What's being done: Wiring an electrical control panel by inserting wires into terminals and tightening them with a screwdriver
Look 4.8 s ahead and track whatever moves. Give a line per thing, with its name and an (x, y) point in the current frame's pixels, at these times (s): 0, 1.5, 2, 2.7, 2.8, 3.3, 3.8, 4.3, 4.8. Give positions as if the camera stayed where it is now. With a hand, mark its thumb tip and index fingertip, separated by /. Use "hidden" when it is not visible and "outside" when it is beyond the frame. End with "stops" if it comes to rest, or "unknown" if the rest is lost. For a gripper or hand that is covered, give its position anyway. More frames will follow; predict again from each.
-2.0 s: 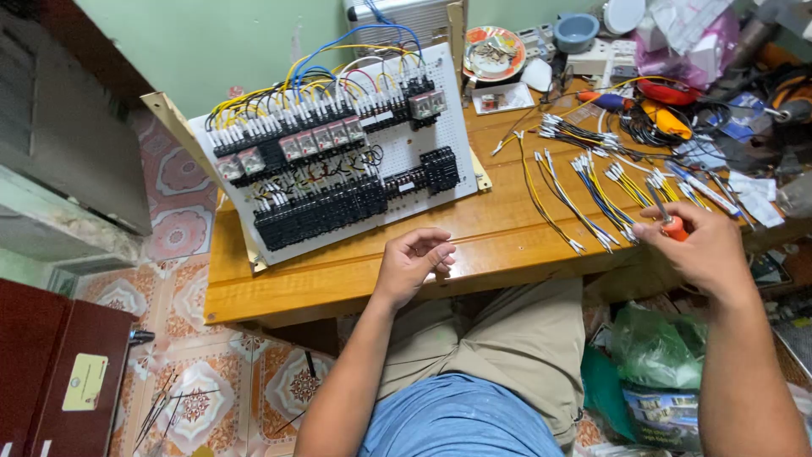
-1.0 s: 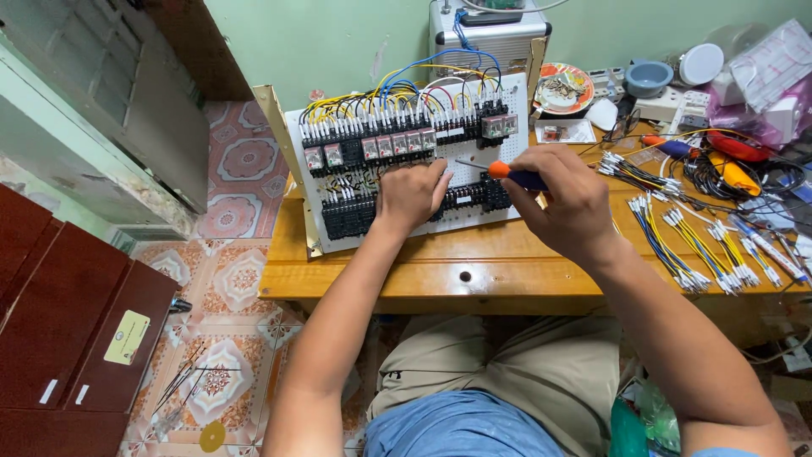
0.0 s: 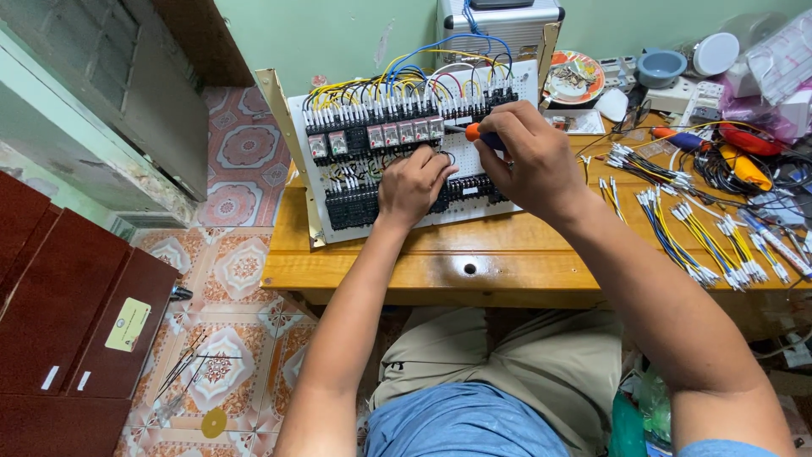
orange and blue handled screwdriver: (473, 132) (464, 131) (463, 131) (463, 133) (460, 131) (456, 132) (456, 134) stops
right hand: (480, 138)/(480, 131) (478, 134)/(473, 132) (476, 134)/(471, 132) (461, 137)/(476, 129) (461, 141)/(462, 132) (463, 137)/(452, 116) (476, 146)/(459, 143) (472, 141)/(466, 135) (461, 142)/(464, 118)

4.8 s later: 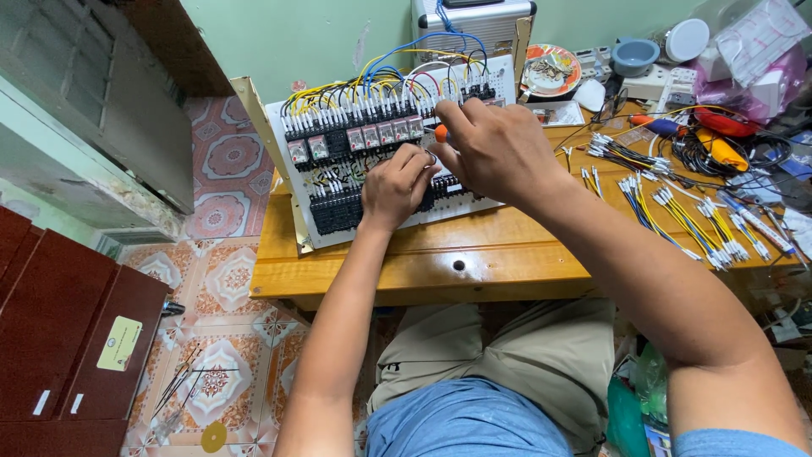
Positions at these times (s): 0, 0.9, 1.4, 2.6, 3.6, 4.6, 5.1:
orange and blue handled screwdriver: (441, 132) (440, 131) (439, 132) (456, 199) (449, 196) (445, 205) (445, 202)
right hand: (441, 138)/(442, 114) (439, 138)/(443, 111) (445, 141)/(437, 108) (461, 205)/(467, 203) (451, 205)/(449, 197) (443, 217)/(445, 215) (446, 216)/(440, 216)

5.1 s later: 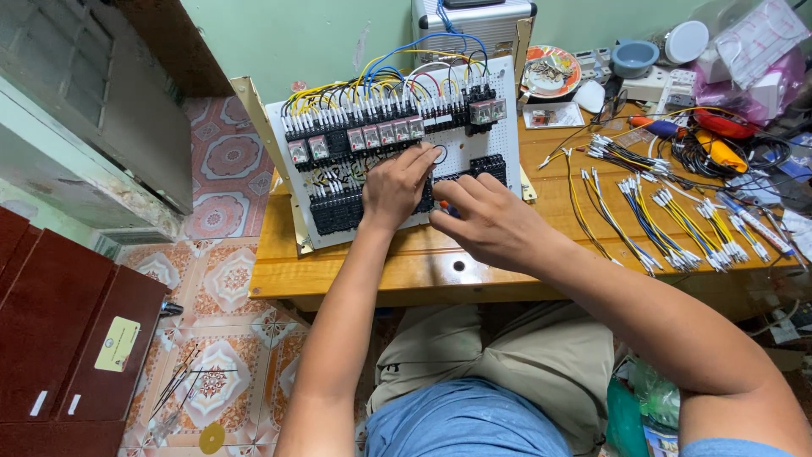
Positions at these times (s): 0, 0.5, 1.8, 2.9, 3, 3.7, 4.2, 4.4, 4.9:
right hand: (446, 217)/(440, 217) (452, 209)/(447, 206) (446, 207)/(448, 182) (448, 204)/(448, 180) (454, 208)/(450, 186) (450, 205)/(449, 186) (449, 203)/(451, 185) (457, 203)/(451, 181) (450, 204)/(457, 202)

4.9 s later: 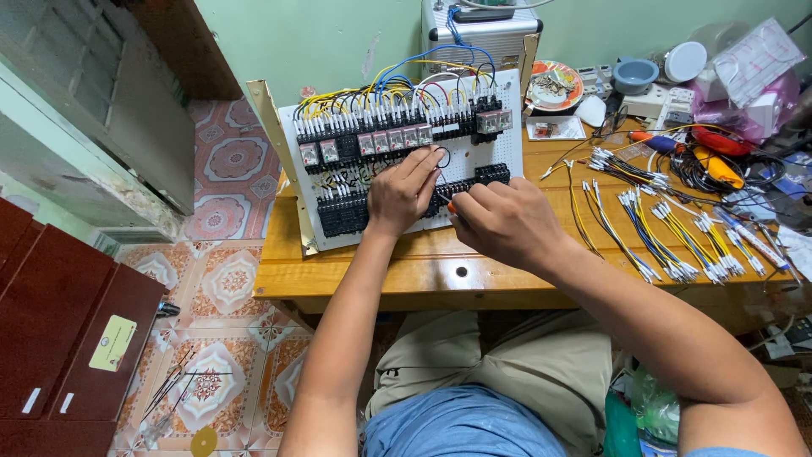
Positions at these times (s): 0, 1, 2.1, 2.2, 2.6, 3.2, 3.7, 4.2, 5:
orange and blue handled screwdriver: (453, 207) (524, 228) (494, 255) (495, 256) (489, 256) (487, 257) (488, 255) (491, 257) (497, 254)
short black wire with white ends: hidden (483, 234) (461, 261) (461, 263) (458, 263) (459, 262) (456, 259) (458, 262) (463, 257)
left hand: (440, 170)/(444, 153) (484, 229)/(485, 228) (452, 236)/(444, 237) (451, 240)/(445, 234) (445, 237)/(441, 240) (455, 235)/(445, 240) (446, 228)/(439, 234) (442, 228)/(442, 233) (450, 238)/(450, 235)
right hand: (457, 209)/(464, 206) (489, 234)/(482, 218) (469, 282)/(470, 277) (470, 283)/(470, 279) (467, 287)/(469, 278) (461, 290)/(466, 279) (461, 289)/(467, 277) (462, 282)/(466, 281) (468, 272)/(469, 278)

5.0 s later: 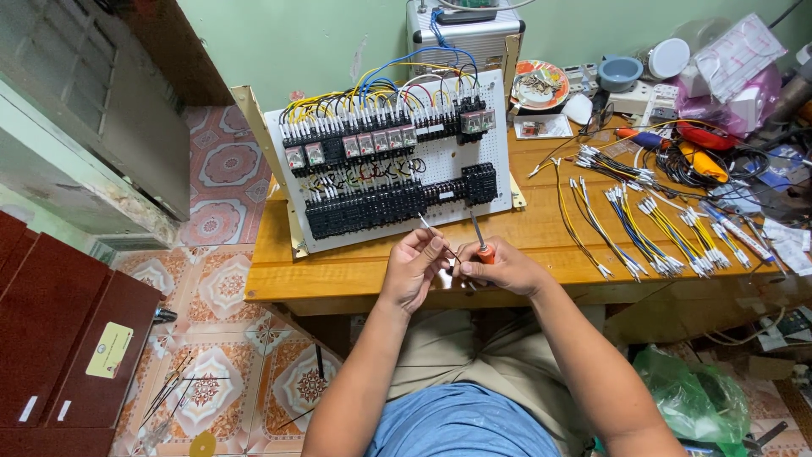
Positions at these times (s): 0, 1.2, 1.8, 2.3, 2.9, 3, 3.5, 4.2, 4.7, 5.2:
orange and blue handled screwdriver: (486, 251) (482, 249) (482, 249) (480, 249) (476, 254) (476, 254) (494, 243) (481, 243) (534, 240) (708, 228)
short black wire with white ends: (453, 255) (448, 251) (445, 251) (442, 253) (441, 257) (441, 256) (449, 244) (440, 237) (495, 233) (680, 212)
left hand: (440, 237)/(440, 234) (447, 240)/(444, 239) (425, 227)/(430, 237) (417, 228)/(425, 236) (415, 225)/(420, 233) (415, 224)/(420, 233) (425, 228)/(425, 233) (450, 242)/(447, 240) (452, 243)/(451, 237) (453, 249)/(453, 245)
right hand: (458, 270)/(459, 276) (457, 267)/(458, 266) (456, 265)/(459, 265) (454, 267)/(458, 268) (450, 272)/(455, 276) (451, 272)/(456, 275) (472, 256)/(474, 258) (466, 259)/(469, 258) (511, 250)/(514, 249) (676, 230)/(692, 240)

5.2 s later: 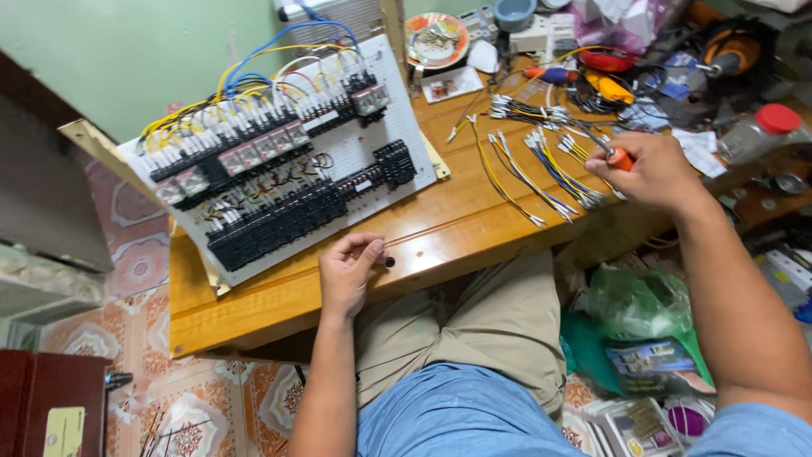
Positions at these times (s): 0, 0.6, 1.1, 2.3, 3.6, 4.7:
orange and blue handled screwdriver: (618, 157) (645, 163) (642, 158) (614, 154) (633, 133) (520, 244)
black wire with white ends: hidden hidden hidden hidden (632, 164) (492, 246)
left hand: (380, 243)/(380, 238) (383, 244)/(383, 238) (384, 244)/(381, 239) (380, 245)/(380, 239) (384, 243)/(382, 238) (484, 224)/(485, 230)
right hand: (591, 166)/(606, 173) (620, 174)/(626, 170) (619, 176)/(632, 172) (597, 167)/(605, 158) (615, 143)/(624, 147) (506, 254)/(505, 253)

